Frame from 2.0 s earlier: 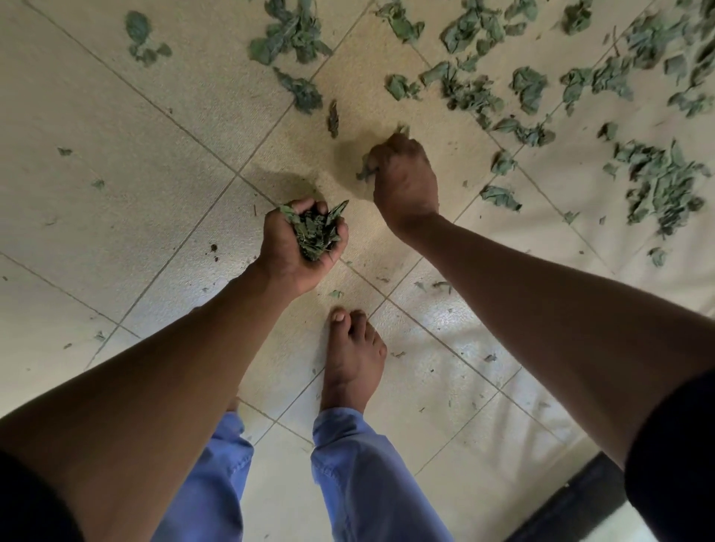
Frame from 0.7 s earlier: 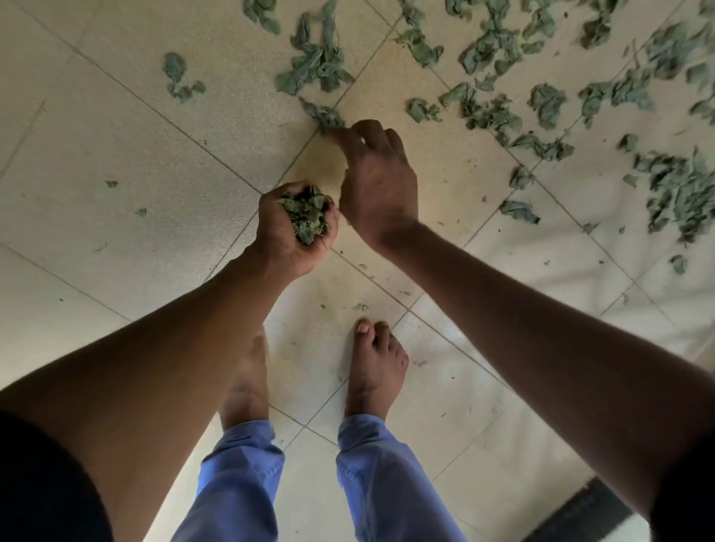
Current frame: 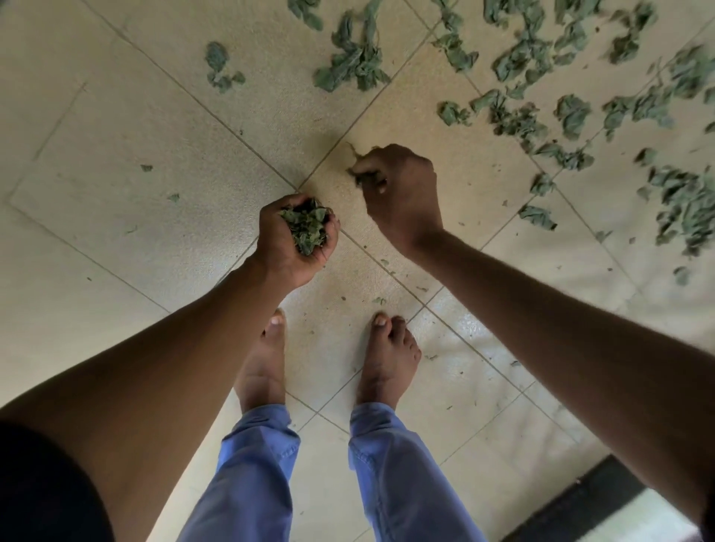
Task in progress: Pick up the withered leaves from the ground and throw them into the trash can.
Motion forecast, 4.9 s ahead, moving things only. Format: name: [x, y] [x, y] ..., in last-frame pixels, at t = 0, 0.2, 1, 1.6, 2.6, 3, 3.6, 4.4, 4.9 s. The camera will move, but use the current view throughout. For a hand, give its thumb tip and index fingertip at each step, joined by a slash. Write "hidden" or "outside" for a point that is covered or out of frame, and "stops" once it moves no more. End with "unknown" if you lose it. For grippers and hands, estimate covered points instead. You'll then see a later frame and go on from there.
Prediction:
first bunch of withered leaves: [306, 225] [279, 218] [218, 230] [178, 238] [216, 153] [280, 154] [291, 186] [245, 169] [267, 185]
large withered leaf clump: [354, 59] [354, 59] [354, 59] [354, 59] [354, 59] [342, 38] [315, 95] [225, 53] [225, 53]
left hand: [310, 201]/[317, 206] [290, 193]/[293, 203] unknown
right hand: [374, 175]/[356, 170] [303, 234]/[283, 222] [237, 99]/[193, 82] [242, 88]/[225, 90] [238, 166]/[223, 167] [374, 94]/[336, 61] [341, 94]/[327, 88] [274, 203]/[251, 178] [321, 146]/[313, 113]

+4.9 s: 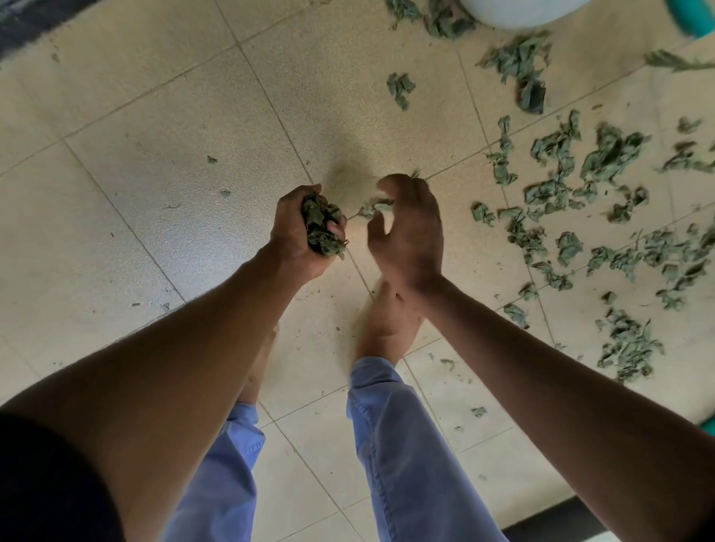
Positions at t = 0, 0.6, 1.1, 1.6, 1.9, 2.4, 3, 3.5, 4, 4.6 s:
first bunch of withered leaves: [322, 225] [309, 239] [280, 215] [312, 185] [313, 191] [319, 175] [297, 166] [288, 150] [322, 132] [311, 155]
large withered leaf clump: [380, 206] [370, 219] [284, 248] hidden hidden hidden hidden hidden hidden hidden
small withered leaf clump: [400, 89] [400, 89] [400, 89] [400, 89] [400, 89] [400, 89] [384, 103] hidden hidden hidden
left hand: [323, 194]/[320, 206] [312, 212]/[307, 223] [275, 185]/[289, 201] [305, 141]/[317, 184] [313, 144]/[347, 170] [320, 136]/[315, 150] [299, 128]/[293, 141] [294, 118]/[299, 128] [318, 85]/[323, 95] [314, 110]/[309, 119]
right hand: [381, 215]/[385, 188] [381, 218]/[372, 214] [311, 242]/[293, 220] [342, 219]/[331, 211] [349, 209]/[347, 196] [408, 128]/[393, 100] [402, 105]/[383, 99] [301, 141]/[290, 146] [367, 72]/[368, 33] [434, 74]/[415, 27]

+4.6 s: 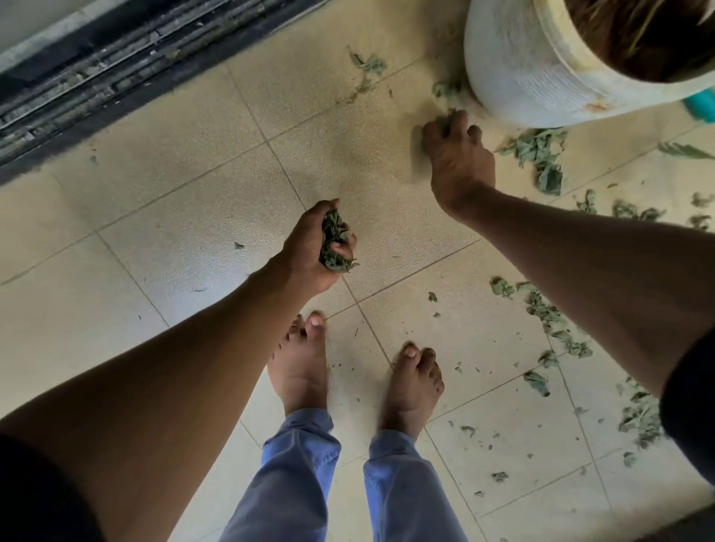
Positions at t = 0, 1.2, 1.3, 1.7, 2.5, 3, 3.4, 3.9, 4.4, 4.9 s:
first bunch of withered leaves: [335, 240] [287, 311] [271, 324] outside outside outside outside hidden hidden hidden
left hand: [341, 207]/[337, 218] [283, 269]/[294, 300] [258, 283]/[280, 313] outside outside outside outside [138, 459]/[181, 431] [463, 397]/[465, 404] [484, 261]/[489, 262]
right hand: [455, 166]/[436, 125] [307, 327]/[286, 317] [288, 341]/[248, 325] unknown

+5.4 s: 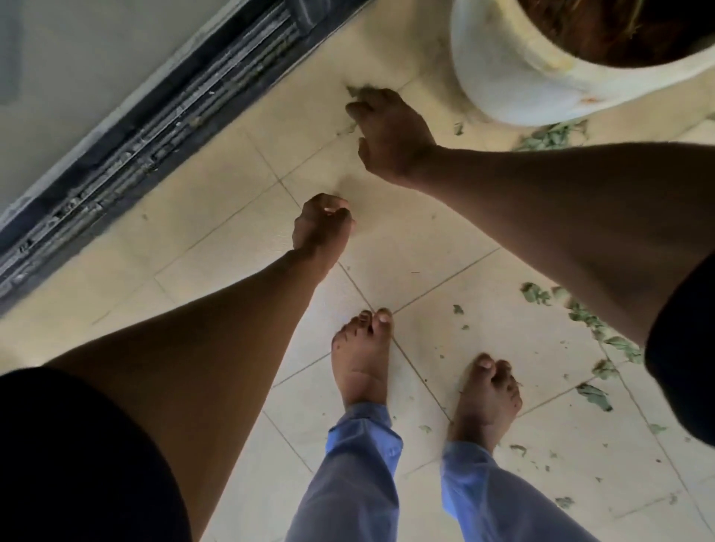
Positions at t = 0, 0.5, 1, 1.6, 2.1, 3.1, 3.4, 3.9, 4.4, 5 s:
second bunch of withered leaves: [360, 94] [398, 196] [433, 312] [467, 350] [478, 359] [484, 329] [459, 335] [456, 328] [486, 336] [489, 342]
left hand: [349, 312]/[347, 301] [368, 253]/[376, 256] [439, 282]/[463, 294] [502, 334]/[518, 351] [506, 338]/[522, 355] [510, 315]/[516, 331] [485, 321]/[489, 337] [477, 316]/[488, 330] [509, 327]/[521, 335] [515, 334]/[526, 348]
right hand: [373, 140]/[360, 115] [422, 195]/[412, 192] [455, 330]/[434, 321] [598, 344]/[597, 308] [600, 351]/[597, 340] [559, 329]/[579, 309] [535, 311]/[529, 286] [513, 316]/[518, 314] [548, 364]/[531, 348] [609, 402]/[606, 377]

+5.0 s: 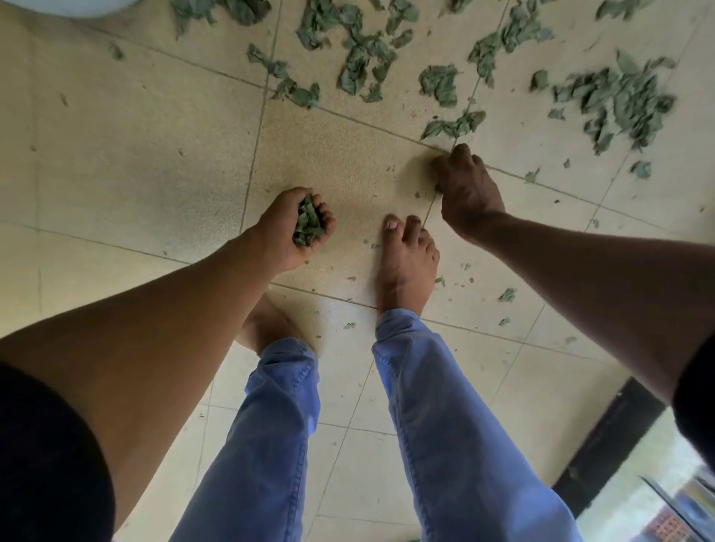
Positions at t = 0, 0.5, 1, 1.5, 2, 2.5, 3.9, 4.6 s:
second bunch of withered leaves: [308, 221] [310, 221] [284, 211] [252, 234] [263, 230] [264, 208] [257, 242] [254, 243]
dark withered leaf clump: [221, 11] [221, 11] [221, 11] [221, 11] [221, 11] [221, 11] [284, 222] hidden
left hand: [316, 198]/[317, 205] [315, 195]/[323, 199] [293, 180]/[300, 180] [251, 205]/[253, 214] [262, 201]/[264, 210] [272, 186]/[279, 191] [257, 220]/[273, 221] [257, 209]/[268, 217]
right hand: [458, 188]/[443, 168] [339, 206]/[331, 202] [291, 194]/[280, 187] [306, 92]/[257, 70] [307, 155]/[290, 150] [272, 203]/[263, 209] [271, 243]/[262, 228] [267, 226]/[255, 223]

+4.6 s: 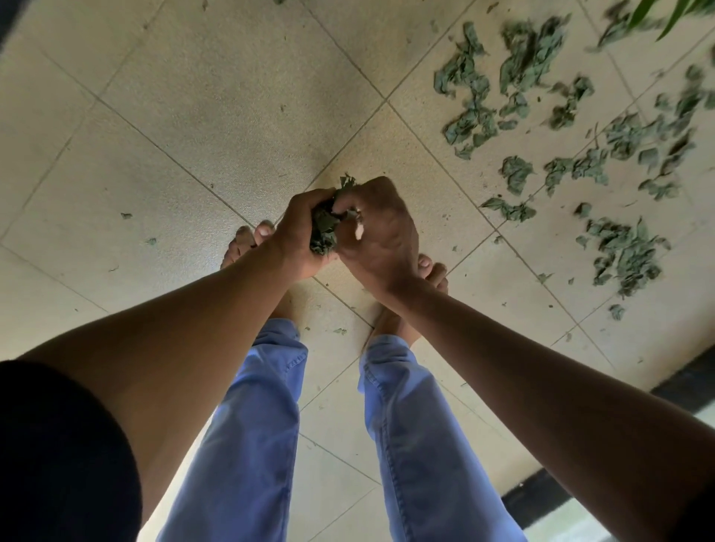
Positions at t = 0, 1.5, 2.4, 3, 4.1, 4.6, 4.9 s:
second bunch of withered leaves: [326, 224] [284, 226] [293, 228] [277, 218] [275, 233] [373, 242] [447, 250]
left hand: [337, 196]/[350, 208] [299, 195]/[312, 207] [287, 203]/[303, 212] [292, 193]/[284, 203] [289, 207]/[284, 219] [391, 214]/[404, 228] [468, 225]/[482, 244]
right hand: [351, 217]/[341, 209] [348, 191]/[327, 163] [293, 241]/[292, 223] [395, 252]/[390, 211] [353, 231]/[344, 217] [399, 238]/[405, 220] [483, 258]/[466, 248]

